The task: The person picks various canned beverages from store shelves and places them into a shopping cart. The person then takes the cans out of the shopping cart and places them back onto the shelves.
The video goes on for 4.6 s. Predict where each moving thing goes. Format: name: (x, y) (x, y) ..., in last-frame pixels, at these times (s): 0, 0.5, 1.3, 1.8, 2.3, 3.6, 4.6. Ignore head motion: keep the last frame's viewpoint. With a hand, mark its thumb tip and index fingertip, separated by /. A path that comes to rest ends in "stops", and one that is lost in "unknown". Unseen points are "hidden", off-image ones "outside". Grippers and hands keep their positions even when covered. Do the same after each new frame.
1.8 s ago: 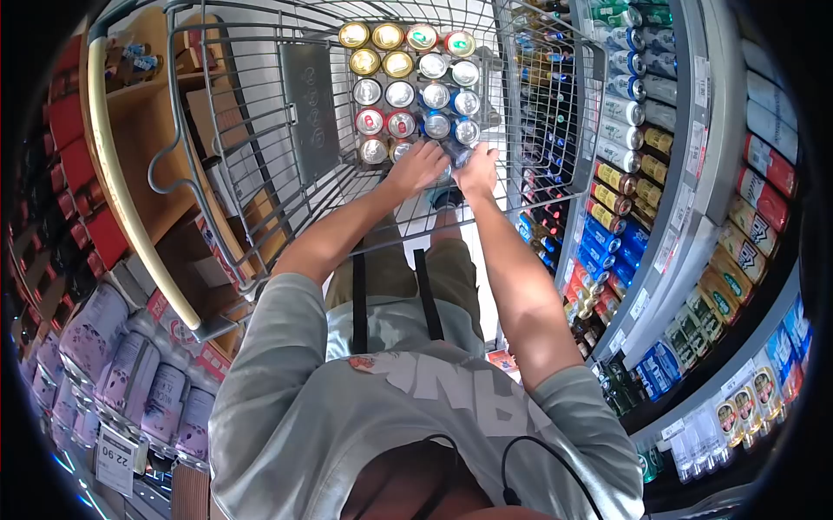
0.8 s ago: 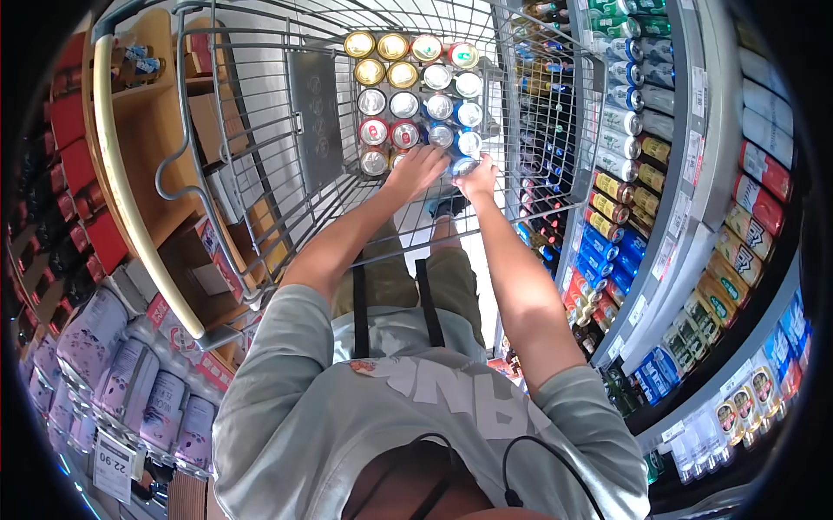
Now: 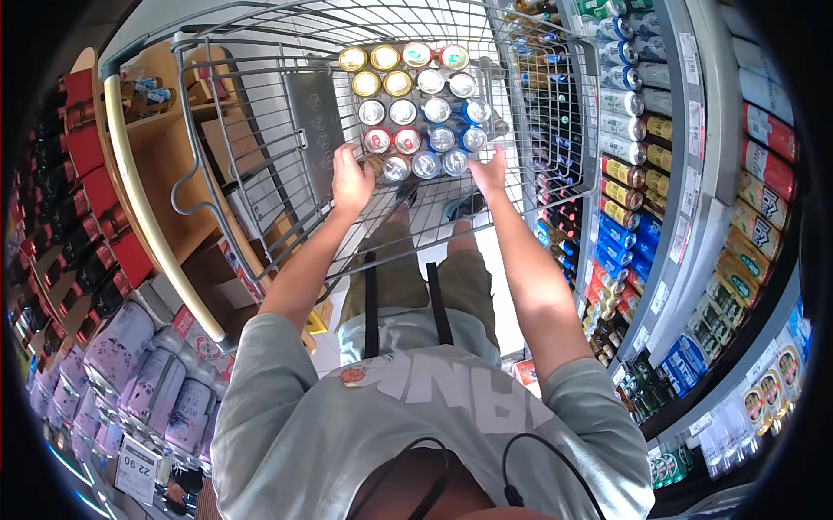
bronze can with silver top: (371, 166) (372, 166) (385, 163) stops
left hand: (368, 164)/(354, 144) (376, 175)/(355, 150) (390, 167)/(361, 150) (391, 169)/(356, 136) stops
right hand: (465, 161)/(497, 145) (454, 141)/(485, 132) (454, 139)/(476, 127) (453, 120)/(483, 101) (453, 118)/(486, 101) (468, 113)/(481, 107) (474, 118)/(483, 112)

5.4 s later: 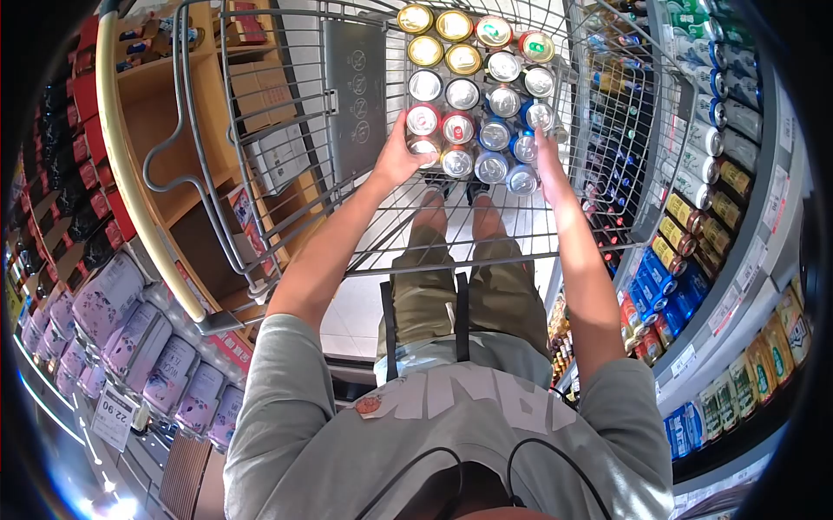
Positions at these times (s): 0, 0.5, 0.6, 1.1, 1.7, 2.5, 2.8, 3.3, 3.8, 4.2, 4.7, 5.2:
right hand: (536, 128)/(545, 135) (525, 140)/(540, 129) (522, 143)/(544, 129) (517, 150)/(554, 125) (517, 151)/(552, 126) (518, 152)/(552, 130) (521, 152)/(554, 127) (528, 146)/(555, 128) (526, 159)/(552, 145) (517, 168)/(545, 141) (503, 183)/(545, 145) (504, 187)/(542, 154)

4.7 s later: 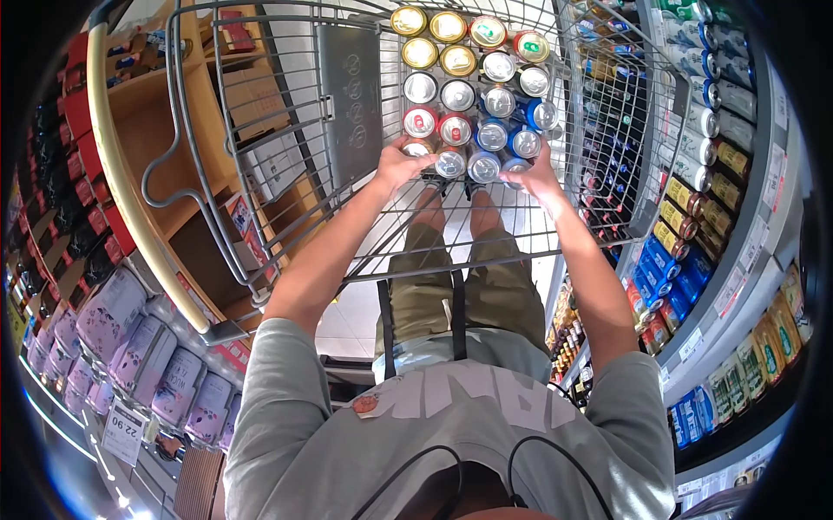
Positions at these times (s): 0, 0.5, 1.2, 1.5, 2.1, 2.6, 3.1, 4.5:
left hand: (439, 159)/(420, 141) (441, 161)/(409, 144) (435, 159)/(393, 134) (424, 125)/(385, 102) (413, 44)/(381, 33) (430, 61)/(398, 29) (428, 64)/(398, 31) (425, 61)/(399, 40)
right hand: (500, 175)/(540, 135) (501, 179)/(538, 144) (521, 148)/(558, 128) (514, 150)/(557, 126) (515, 153)/(549, 126) (515, 153)/(542, 125) (516, 151)/(543, 125) (517, 140)/(551, 122)

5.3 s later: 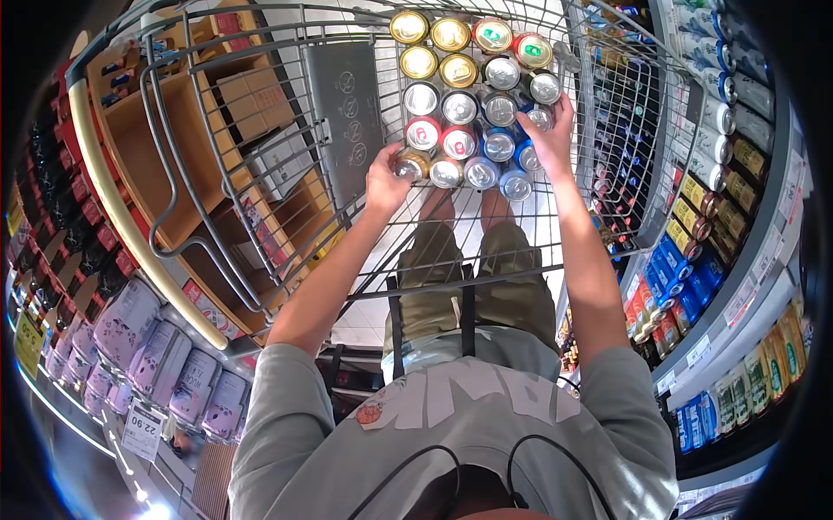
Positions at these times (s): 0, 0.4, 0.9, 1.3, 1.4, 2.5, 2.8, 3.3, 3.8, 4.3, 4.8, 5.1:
pale blue wheat beer can: (515, 185) (515, 185) (515, 185) (515, 185) (515, 185) (511, 187) (514, 187) (514, 184) (498, 177) stops
bronze can with silver top: (445, 173) (445, 173) (445, 173) (445, 173) (445, 173) (445, 173) (445, 173) (445, 173) (445, 173) (429, 194) (432, 189) (432, 179)
left hand: (414, 172)/(397, 146) (421, 167)/(402, 138) (423, 168)/(403, 132) (427, 166)/(400, 124) (427, 166)/(400, 124) (426, 172)/(399, 131) (429, 172)/(399, 133) (430, 171)/(418, 156) (438, 173)/(414, 152) (440, 177)/(419, 164) (452, 199)/(431, 172) (447, 185)/(426, 172)
right hand: (518, 115)/(561, 89) (517, 116)/(557, 89) (533, 109)/(560, 95) (531, 109)/(556, 93) (532, 109)/(557, 94) (517, 192)/(542, 159) (514, 198)/(530, 166) (511, 194)/(514, 173) (506, 189)/(508, 180) (506, 189)/(537, 157) (503, 188)/(542, 149) (508, 173)/(550, 147)

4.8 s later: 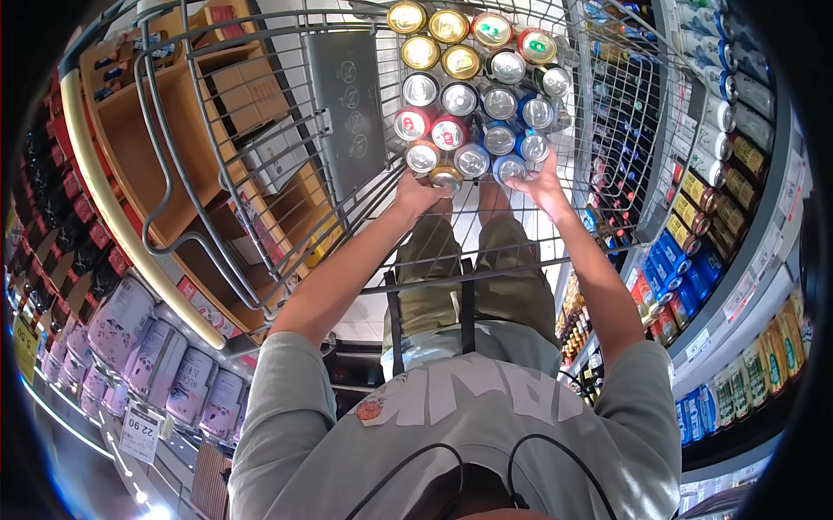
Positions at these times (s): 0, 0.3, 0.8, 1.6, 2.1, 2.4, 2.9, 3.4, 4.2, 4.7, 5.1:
pale blue wheat beer can: (509, 169) (510, 169) (512, 169) (509, 169) (505, 168) (503, 168) (506, 167) (499, 177) (519, 199) (633, 460) outside
pale blue wheat beer can: (471, 160) (471, 160) (471, 160) (471, 160) (475, 162) (475, 162) (477, 172) (470, 206) (454, 289) (596, 447) outside
bronze can with silver top: (445, 179) (445, 168) (445, 170) hidden hidden hidden hidden hidden hidden (442, 218) (442, 218)
left hand: (454, 191)/(433, 164) (450, 178)/(427, 164) (446, 179)/(389, 134) (450, 184)/(446, 143) (461, 174)/(472, 149) (464, 171)/(475, 151) (472, 184)/(481, 172) (460, 227)/(479, 197) (457, 338)/(433, 309) outside outside
right hand: (507, 180)/(545, 142) (511, 166)/(552, 141) (511, 165)/(554, 131) (509, 171)/(547, 133) (494, 174)/(548, 132) (493, 174)/(554, 134) (495, 185)/(549, 137) (510, 188)/(501, 145) (526, 235)/(522, 203) (599, 509)/(644, 507) outside

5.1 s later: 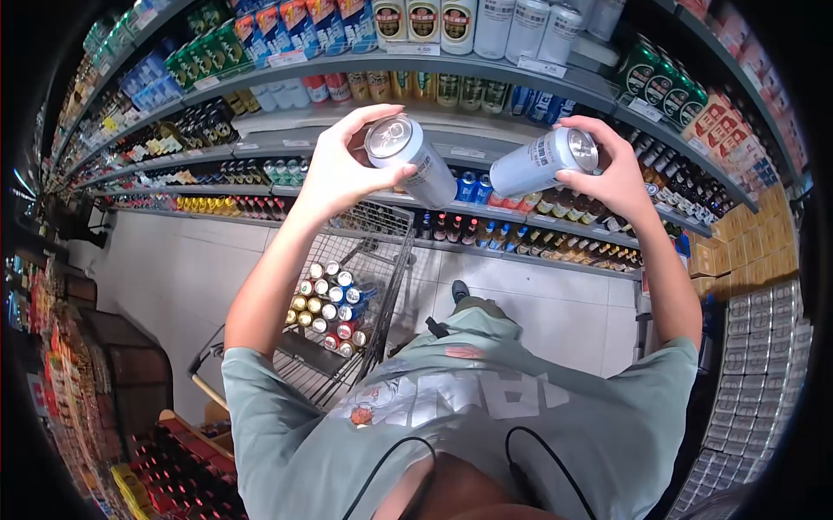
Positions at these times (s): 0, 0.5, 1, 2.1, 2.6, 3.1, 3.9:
pale blue wheat beer can: (544, 161) (647, 93) (643, 61) (608, 61) (609, 63) (607, 63) hidden
pale blue wheat beer can: (410, 161) (585, 42) (595, 32) (569, 52) (573, 50) (573, 50) hidden
left hand: (412, 173)/(400, 112) (615, 36)/(611, 2) (616, 25)/(624, 3) (600, 40)/(600, 21) (583, 17)/outside unknown
right hand: (563, 174)/(562, 123) (681, 98)/(660, 52) (672, 62)/(652, 27) (629, 54)/(611, 23) (639, 59)/(609, 23) unknown

